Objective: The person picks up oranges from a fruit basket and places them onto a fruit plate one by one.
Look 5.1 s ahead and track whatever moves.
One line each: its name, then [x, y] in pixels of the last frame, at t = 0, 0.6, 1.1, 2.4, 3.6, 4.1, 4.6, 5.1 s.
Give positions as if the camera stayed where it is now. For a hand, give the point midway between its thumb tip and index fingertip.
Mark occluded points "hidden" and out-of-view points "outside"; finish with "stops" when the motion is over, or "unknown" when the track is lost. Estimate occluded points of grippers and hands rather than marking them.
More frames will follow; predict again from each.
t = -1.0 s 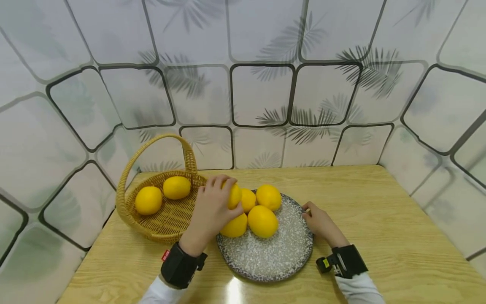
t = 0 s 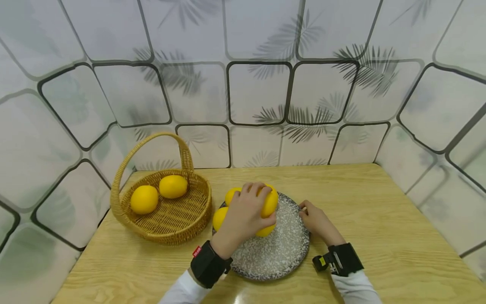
yellow orange: [265, 202] [280, 205] [290, 211] [291, 217] stops
left hand: [272, 202] [289, 204] [299, 209] [301, 218] [300, 216] [299, 217] [296, 217] [286, 214]

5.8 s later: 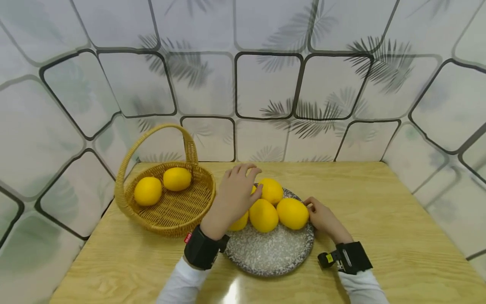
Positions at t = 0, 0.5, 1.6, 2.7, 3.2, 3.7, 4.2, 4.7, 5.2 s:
yellow orange: [148, 191] [148, 191] [144, 189] [149, 188] [153, 188] [170, 210] stops
left hand: [260, 179] [215, 164] [165, 172] [155, 181] [157, 180] [174, 198] [181, 206] stops

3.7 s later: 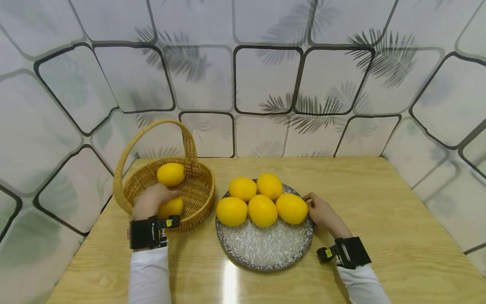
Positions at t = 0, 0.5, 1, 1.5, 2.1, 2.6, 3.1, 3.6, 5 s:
yellow orange: [169, 207] [172, 207] [170, 206] [172, 208] [177, 197] [183, 191] [188, 191] [199, 191] [223, 210]
left hand: [173, 195] [180, 202] [178, 204] [179, 203] [183, 190] [188, 185] [194, 186] [204, 188] [231, 210]

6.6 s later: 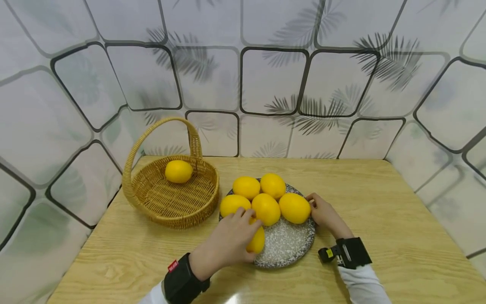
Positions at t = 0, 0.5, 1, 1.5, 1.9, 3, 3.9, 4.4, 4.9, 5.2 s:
yellow orange: [178, 171] [178, 171] [178, 171] [178, 171] [178, 171] hidden [182, 170] [184, 174] [182, 184] [183, 188]
left hand: [259, 238] [261, 235] [262, 234] [262, 233] [262, 231] [202, 162] [188, 164] [191, 168] [191, 172] [189, 175]

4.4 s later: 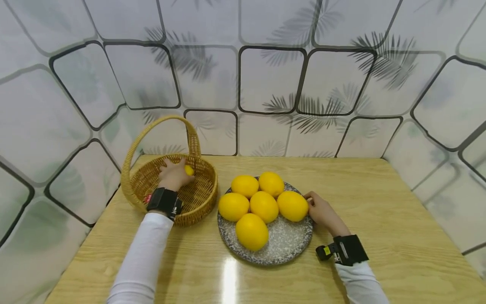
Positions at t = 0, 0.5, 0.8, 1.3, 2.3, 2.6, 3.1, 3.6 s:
yellow orange: [183, 172] [181, 182] [182, 186] [186, 182] [231, 176] [250, 190] [272, 206] [288, 227]
left hand: [190, 166] [190, 171] [188, 174] [192, 173] [240, 173] [257, 188] [283, 205] [296, 228]

